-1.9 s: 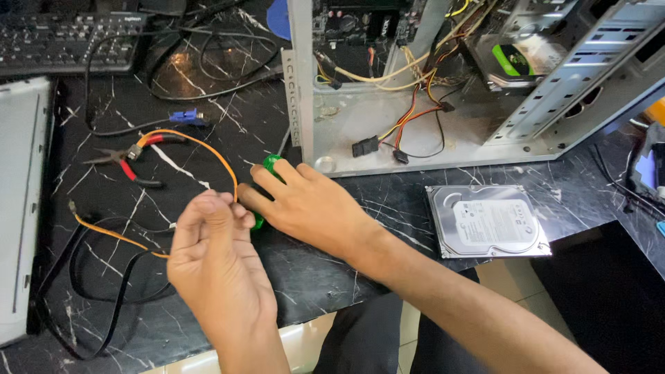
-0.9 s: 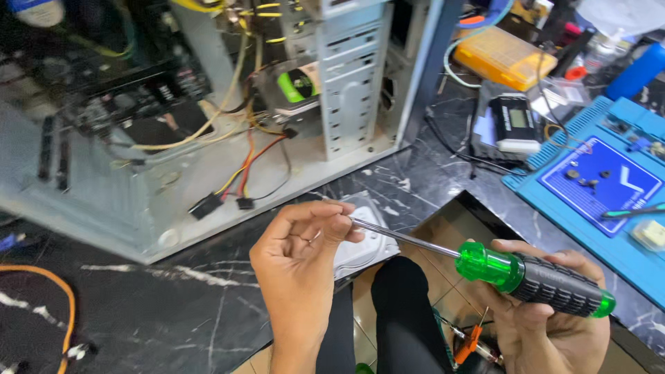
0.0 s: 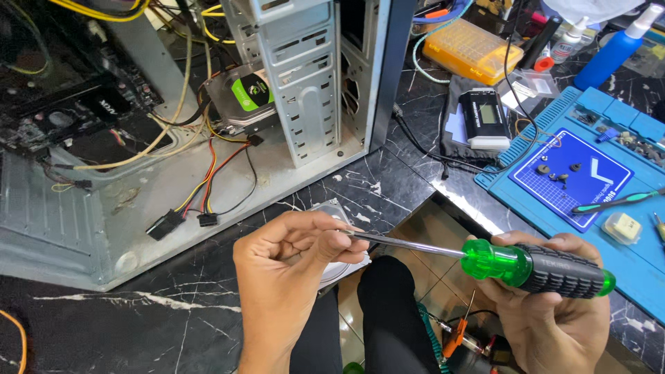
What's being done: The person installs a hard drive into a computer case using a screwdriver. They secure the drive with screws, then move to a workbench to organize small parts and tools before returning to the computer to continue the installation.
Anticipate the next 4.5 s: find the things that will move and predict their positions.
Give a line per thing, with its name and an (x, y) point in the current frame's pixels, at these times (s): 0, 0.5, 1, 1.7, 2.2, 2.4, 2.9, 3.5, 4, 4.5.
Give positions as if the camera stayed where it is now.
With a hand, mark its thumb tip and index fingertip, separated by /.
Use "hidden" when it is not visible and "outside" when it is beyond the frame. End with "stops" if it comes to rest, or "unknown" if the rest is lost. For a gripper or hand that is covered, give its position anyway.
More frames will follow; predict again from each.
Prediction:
green and black screwdriver: (484, 260) (438, 253) (388, 195) (356, 187) (353, 188) (343, 191) (344, 188) (349, 182) (360, 176) (346, 189)
small metal screw: (343, 232) (314, 203) (295, 121) (285, 119) (283, 117) (277, 119) (272, 119) (275, 119) (279, 119) (283, 117)
left hand: (345, 230)/(343, 232) (314, 213)/(329, 196) (173, 127)/(183, 153) (272, 98)/(267, 93) (272, 98)/(269, 90) (273, 100)/(267, 89) (248, 137)/(243, 148) (336, 146)/(345, 156) (358, 177)/(365, 131) (339, 136)/(334, 167)
right hand: (544, 290)/(553, 246) (481, 290)/(503, 261) (395, 228)/(425, 206) (358, 216)/(386, 203) (358, 218)/(388, 203) (348, 231)/(384, 201) (344, 223)/(381, 212) (360, 231)/(380, 224) (404, 202)/(420, 235) (347, 229)/(395, 208)

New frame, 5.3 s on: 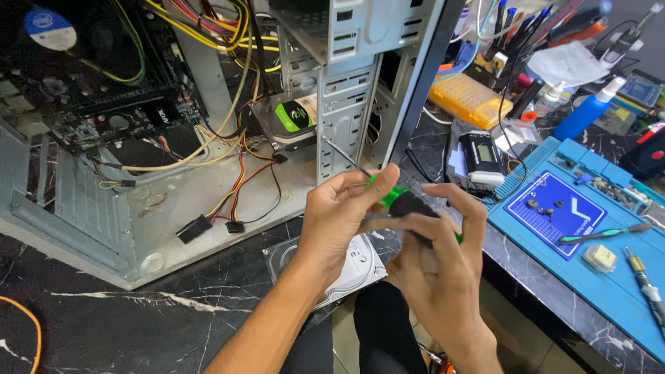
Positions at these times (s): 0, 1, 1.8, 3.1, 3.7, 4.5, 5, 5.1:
green and black screwdriver: (391, 193) (378, 201) (401, 216) (407, 209) (405, 208) (388, 199) (399, 202) (398, 202)
left hand: (391, 171)/(385, 179) (349, 170)/(359, 155) (326, 141)/(331, 140) (327, 136)/(327, 137) (317, 169)/(320, 163) (303, 138)/(303, 167) (319, 130)/(331, 122) (328, 132)/(324, 137)
right hand: (414, 234)/(400, 225) (385, 223)/(403, 201) (397, 243)/(414, 211) (403, 236)/(422, 205) (401, 232)/(417, 203) (385, 226)/(400, 196) (394, 227)/(411, 195) (394, 228)/(411, 196)

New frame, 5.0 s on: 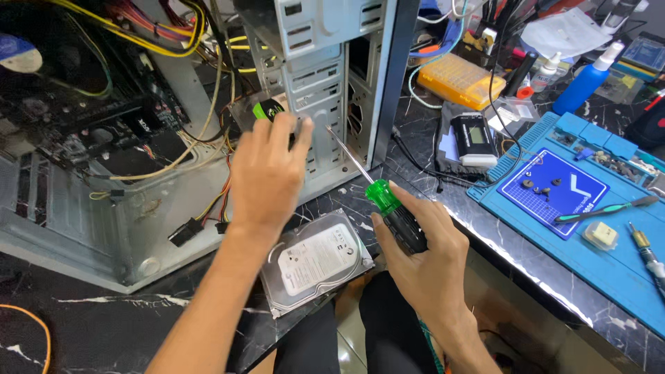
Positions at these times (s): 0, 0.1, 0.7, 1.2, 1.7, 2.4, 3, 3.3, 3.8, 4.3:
left hand: (296, 128)/(307, 119) (304, 129)/(301, 134) (304, 142)/(299, 135) (307, 134)/(299, 146) (318, 136)/(309, 126) (310, 138)/(300, 148) (317, 135)/(306, 147) (312, 141)/(307, 132) (317, 131)/(301, 134) (319, 130)/(304, 129)

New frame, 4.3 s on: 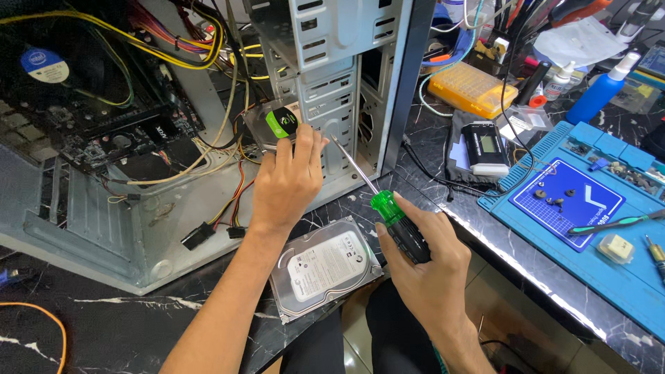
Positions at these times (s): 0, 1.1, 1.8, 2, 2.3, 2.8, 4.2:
green and black screwdriver: (383, 203) (642, 262) (638, 260) (637, 259) (638, 265) (561, 285) (433, 266)
small metal screw: hidden hidden hidden hidden (563, 175) (505, 194) (356, 187)
left hand: (326, 136)/(311, 134) (550, 225)/(544, 216) (550, 206)/(546, 193) (544, 202)/(546, 195) (562, 177)/(560, 176) (501, 194)/(501, 191) (355, 195)/(367, 183)
right hand: (380, 228)/(396, 197) (624, 280)/(657, 263) (624, 279)/(648, 262) (623, 277)/(647, 261) (624, 281)/(651, 265) (551, 305)/(576, 278) (429, 290)/(433, 258)

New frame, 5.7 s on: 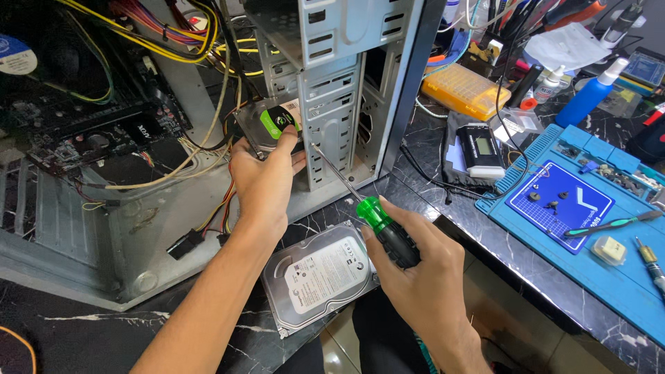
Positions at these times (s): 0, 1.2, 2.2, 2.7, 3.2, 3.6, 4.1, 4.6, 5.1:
left hand: (292, 129)/(276, 126) (354, 160)/(357, 172) (343, 167)/(356, 158) (350, 159)/(348, 170) (346, 158)/(348, 174) (346, 164)/(351, 162) (350, 165)/(341, 169) (353, 169)/(347, 176) (320, 155)/(314, 154)
right hand: (366, 234)/(378, 203) (379, 262)/(396, 233) (408, 228)/(410, 262) (382, 241)/(414, 216) (369, 256)/(379, 235) (398, 227)/(412, 258) (385, 223)/(375, 244) (388, 234)/(380, 225) (392, 229)/(387, 217)

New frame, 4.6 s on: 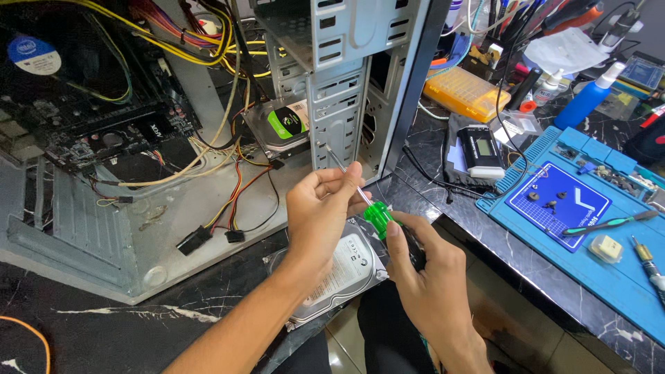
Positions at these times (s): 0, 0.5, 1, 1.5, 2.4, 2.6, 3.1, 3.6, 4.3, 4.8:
green and black screwdriver: (377, 215) (383, 209) (383, 212) (389, 213) (431, 219) (511, 226) (638, 233) (627, 235) stops
left hand: (358, 166)/(352, 174) (327, 152)/(321, 152) (321, 140)/(317, 150) (325, 139)/(316, 144) (380, 159)/(372, 166) (485, 204)/(483, 207) (541, 227)/(536, 224) (548, 209)/(551, 204) (566, 203)/(559, 204) (579, 186)/(575, 196)
right hand: (392, 229)/(384, 221) (396, 225)/(390, 214) (396, 229)/(390, 217) (402, 231)/(398, 218) (447, 237)/(436, 220) (531, 248)/(522, 229) (641, 246)/(647, 237) (628, 250)/(640, 239) stops

